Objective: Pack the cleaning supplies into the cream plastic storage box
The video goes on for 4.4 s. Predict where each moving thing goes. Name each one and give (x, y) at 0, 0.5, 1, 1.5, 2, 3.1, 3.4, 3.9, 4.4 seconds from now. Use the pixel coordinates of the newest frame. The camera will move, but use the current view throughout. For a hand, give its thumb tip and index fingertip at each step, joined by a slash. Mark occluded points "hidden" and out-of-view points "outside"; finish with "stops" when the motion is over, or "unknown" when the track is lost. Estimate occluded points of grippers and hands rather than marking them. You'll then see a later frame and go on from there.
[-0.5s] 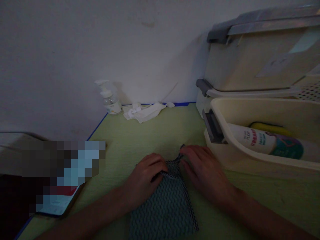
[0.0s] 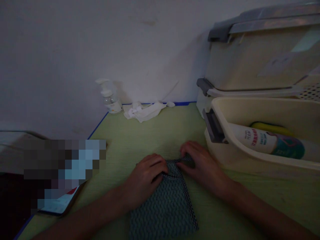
teal woven dishcloth: (163, 202) (163, 203) (163, 204) (163, 203) (163, 204) (167, 200) (166, 199) (167, 199) (155, 198)
left hand: (160, 168)/(166, 177) (161, 169)/(166, 176) (159, 169)/(166, 176) (153, 183)/(161, 187) (159, 174)/(168, 170) (176, 215)/(176, 165) (179, 227)/(179, 164) (177, 223)/(173, 164) (145, 234)/(148, 171)
right hand: (182, 162)/(182, 159) (183, 163)/(177, 163) (179, 170)/(171, 175) (181, 183)/(168, 177) (182, 185)/(170, 180) (193, 176)/(173, 168) (169, 205)/(163, 162) (162, 229)/(159, 167) (164, 235)/(157, 170)

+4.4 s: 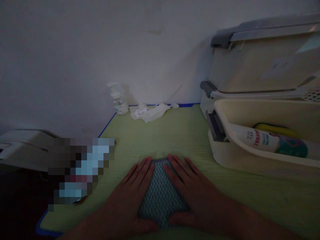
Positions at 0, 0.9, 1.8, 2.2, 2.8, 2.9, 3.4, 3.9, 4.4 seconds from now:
teal woven dishcloth: (161, 192) (174, 173) (174, 174) (176, 172) (177, 171) (177, 170) (177, 171) (176, 169) (177, 166)
left hand: (152, 225)/(155, 167) (172, 196)/(167, 152) (173, 193)/(172, 150) (172, 202)/(172, 178) (156, 192)/(173, 174) (152, 190)/(173, 173) (154, 182)/(170, 177) (162, 166)/(159, 174) (163, 157)/(162, 164)
right hand: (169, 225)/(163, 167) (179, 195)/(177, 150) (186, 212)/(175, 162) (189, 199)/(179, 174) (202, 181)/(182, 173) (204, 180)/(182, 172) (211, 182)/(186, 177) (198, 168)/(190, 166) (194, 158)/(189, 159)

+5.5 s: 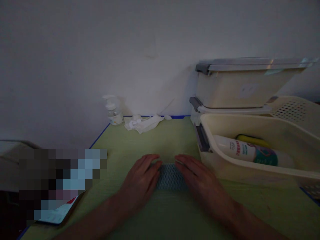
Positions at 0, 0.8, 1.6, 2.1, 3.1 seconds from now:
teal woven dishcloth: (170, 177) (171, 177) (167, 180) (166, 177) (171, 186)
left hand: (156, 171)/(163, 164) (169, 202)/(170, 165) (170, 202)/(167, 165) (160, 192)/(163, 165) (150, 177)/(156, 173)
right hand: (187, 170)/(175, 165) (171, 195)/(168, 163) (170, 197)/(167, 166) (178, 191)/(169, 167) (214, 198)/(194, 182)

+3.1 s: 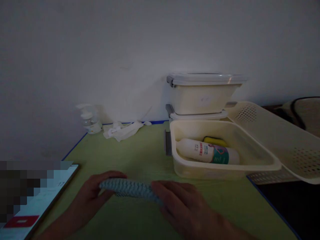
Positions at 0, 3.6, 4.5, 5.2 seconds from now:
teal woven dishcloth: (133, 189) (201, 166) (195, 161) (195, 161)
left hand: (118, 183)/(125, 178) (183, 161)/(182, 161) (199, 152)/(195, 159) (138, 146)/(138, 151)
right hand: (161, 194)/(149, 182) (222, 168)/(215, 178) (210, 146)/(208, 150) (209, 142)/(203, 145)

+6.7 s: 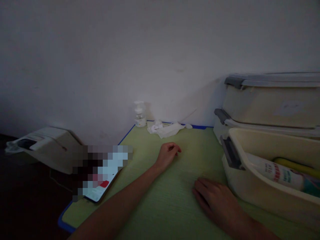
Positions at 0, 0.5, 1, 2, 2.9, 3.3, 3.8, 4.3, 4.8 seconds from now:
white disposable glove: (170, 130) (170, 130) (170, 131) (167, 130) (159, 126) (153, 124) (162, 136) (170, 169) (177, 178)
left hand: (177, 146)/(181, 151) (166, 142)/(167, 135) (166, 130)/(164, 127) (165, 110)/(168, 106) (146, 103)/(143, 102) (131, 96)/(130, 97) (143, 100)/(140, 104) (153, 127)/(153, 129) (179, 151)/(176, 149)
right hand: (197, 188)/(198, 196) (199, 191)/(198, 197) (199, 192)/(197, 195) (198, 191)/(198, 197) (184, 147)/(178, 133) (176, 131)/(178, 130) (186, 149)/(191, 140) (203, 192)/(191, 181) (204, 186)/(195, 177)

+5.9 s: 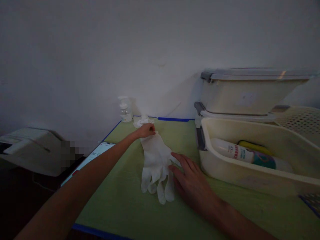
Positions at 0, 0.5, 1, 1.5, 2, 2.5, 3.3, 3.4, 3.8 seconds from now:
white disposable glove: (157, 160) (154, 130) (159, 143) (160, 167) (161, 181) (162, 170) stops
left hand: (156, 131)/(155, 128) (164, 98)/(160, 100) (174, 161)/(170, 162) (174, 204)/(173, 203) (163, 165)/(165, 151) (164, 167)/(164, 147) (163, 144)/(159, 134) (163, 144)/(158, 133) (168, 147)/(169, 140)
right hand: (178, 175)/(170, 168) (181, 174)/(171, 168) (177, 178)/(172, 174) (183, 172)/(174, 173) (173, 181)/(167, 182) (165, 217)/(153, 188) (163, 218)/(151, 188) (162, 217)/(151, 188) (162, 214)/(151, 189)

